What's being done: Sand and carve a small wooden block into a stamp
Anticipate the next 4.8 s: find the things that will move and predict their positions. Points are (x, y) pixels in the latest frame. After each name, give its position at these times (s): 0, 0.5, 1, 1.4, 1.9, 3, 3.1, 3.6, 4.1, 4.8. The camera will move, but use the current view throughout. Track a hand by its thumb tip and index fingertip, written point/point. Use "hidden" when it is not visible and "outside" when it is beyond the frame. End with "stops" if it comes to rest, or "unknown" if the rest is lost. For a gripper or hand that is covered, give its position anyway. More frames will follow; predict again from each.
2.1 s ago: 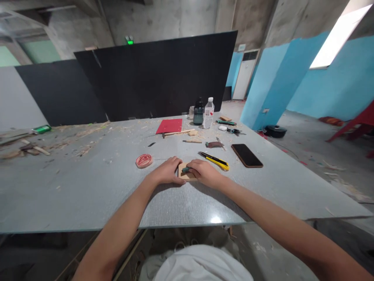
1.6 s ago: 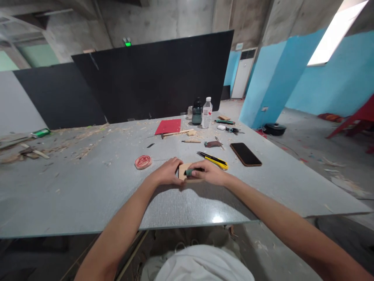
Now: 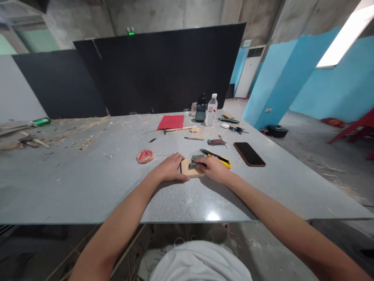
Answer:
green-backed brown sandpaper: (195, 162) (195, 163) (195, 162) (195, 163) (195, 163) (196, 165) (195, 167) (196, 161) (195, 163) (200, 176)
left hand: (189, 179)/(186, 165) (188, 180)/(186, 164) (188, 179)/(186, 164) (188, 179)/(186, 163) (188, 179)/(186, 164) (188, 179)/(186, 163) (188, 179)/(186, 163) (195, 174)/(193, 152) (197, 168)/(196, 162) (195, 163)/(186, 168)
right hand: (198, 165)/(192, 163) (198, 166)/(191, 164) (198, 167)/(191, 164) (198, 167)/(191, 164) (198, 168)/(191, 164) (196, 171)/(191, 167) (196, 172)/(191, 170) (195, 163)/(192, 158) (195, 164)/(198, 161) (198, 160)/(197, 163)

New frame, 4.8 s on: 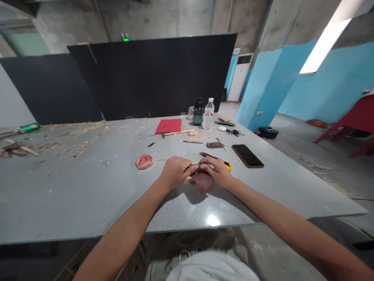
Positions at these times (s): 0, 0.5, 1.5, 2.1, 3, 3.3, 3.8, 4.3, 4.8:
green-backed brown sandpaper: (202, 180) (200, 183) (199, 185) (200, 186) (199, 187) (199, 189) (199, 190) (200, 188) (201, 187)
left hand: (196, 167)/(188, 172) (198, 168)/(193, 171) (196, 168)/(195, 167) (197, 169)/(194, 168) (197, 168)/(194, 169) (197, 169)/(195, 170) (196, 169)/(194, 172) (196, 167)/(197, 170) (197, 167)/(197, 171)

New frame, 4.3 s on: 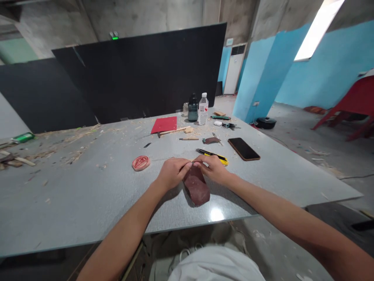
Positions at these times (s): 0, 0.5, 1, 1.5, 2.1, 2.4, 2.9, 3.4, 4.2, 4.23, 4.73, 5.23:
small wooden block: hidden hidden hidden hidden hidden hidden hidden (192, 174) (191, 168) (191, 168) (187, 167) (189, 164)
green-backed brown sandpaper: (196, 185) (198, 184) (197, 183) (198, 177) (196, 179) (197, 178) (195, 174) (195, 165) (202, 147) (201, 149) (192, 169) (188, 168)
left hand: (192, 164)/(193, 167) (192, 164)/(193, 169) (192, 165)/(193, 168) (192, 163)/(192, 168) (192, 165)/(192, 167) (193, 163)/(191, 169) (192, 163)/(192, 168) (191, 164)/(190, 167) (190, 172)/(187, 156) (191, 174)/(187, 156) (190, 180)/(182, 149) (190, 180)/(180, 148)
right hand: (194, 163)/(193, 166) (194, 164)/(191, 164) (195, 163)/(193, 164) (194, 163)/(192, 162) (193, 164)/(192, 165) (194, 164)/(193, 165) (195, 164)/(192, 164) (196, 160)/(194, 158) (202, 152)/(198, 144) (202, 153)/(197, 146) (193, 170)/(191, 170) (192, 173)/(187, 172)

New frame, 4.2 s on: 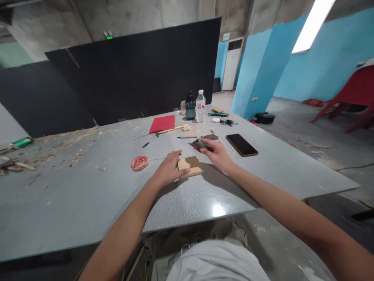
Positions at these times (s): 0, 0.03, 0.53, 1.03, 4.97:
green-backed brown sandpaper: (199, 144) (198, 147) (191, 167) (186, 166) (186, 165)
left hand: (189, 170)/(185, 154) (189, 172)/(185, 154) (189, 178)/(180, 147) (189, 177)/(179, 146) outside/(226, 276)
right hand: (200, 150)/(196, 142) (199, 151)/(194, 144) (191, 168)/(189, 168) (190, 171)/(185, 170) (189, 171)/(183, 168)

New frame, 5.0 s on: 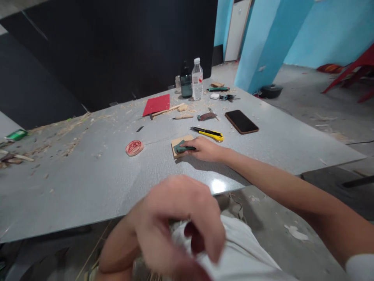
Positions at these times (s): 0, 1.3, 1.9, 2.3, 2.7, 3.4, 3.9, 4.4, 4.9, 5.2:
small wooden block: (182, 146) (181, 146) (183, 146) (183, 147) (183, 147) (182, 147) (187, 152) (187, 156) stops
green-backed brown sandpaper: (182, 148) (184, 142) (186, 136) (184, 137) (184, 138) (184, 142) (188, 139) (185, 142) (188, 142) (185, 145)
left hand: outside/(213, 254) (182, 156)/(177, 143) (181, 158)/(174, 135) (181, 157)/(175, 134) (181, 157)/(178, 135) (182, 157)/(177, 136) (183, 153)/(179, 138) (184, 160)/(179, 155) (186, 163)/(183, 153) (185, 165)/(180, 147)
right hand: (185, 154)/(179, 151) (188, 148)/(181, 146) (190, 143)/(183, 141) (188, 145)/(181, 142) (188, 145)/(181, 143) (188, 148)/(180, 146) (193, 144)/(185, 142) (192, 147)/(184, 145) (193, 146)/(186, 144) (190, 151)/(181, 149)

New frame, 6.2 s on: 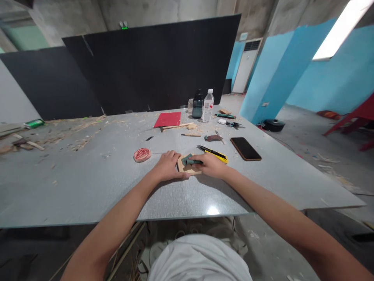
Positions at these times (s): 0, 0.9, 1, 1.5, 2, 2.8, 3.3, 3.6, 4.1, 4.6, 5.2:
small wooden block: (188, 166) (187, 161) (186, 161) (193, 168) (194, 172) (189, 169) (187, 163) (185, 165) (186, 164) (187, 163) (186, 166)
green-backed brown sandpaper: (189, 161) (187, 166) (187, 166) (194, 156) stops
left hand: (189, 178)/(182, 160) (188, 176)/(182, 159) (187, 176)/(182, 158) (187, 169)/(185, 167) (188, 170)/(188, 171) (183, 167)/(183, 167) (183, 166)/(186, 169) (181, 163)/(182, 164) (183, 164)/(182, 165) (191, 172)/(193, 172) (184, 166)/(183, 163)
right hand: (194, 166)/(186, 163) (193, 171)/(187, 171) (193, 171)/(187, 171) (197, 160)/(192, 157) (196, 161)/(194, 161) (197, 158)/(194, 157) stops

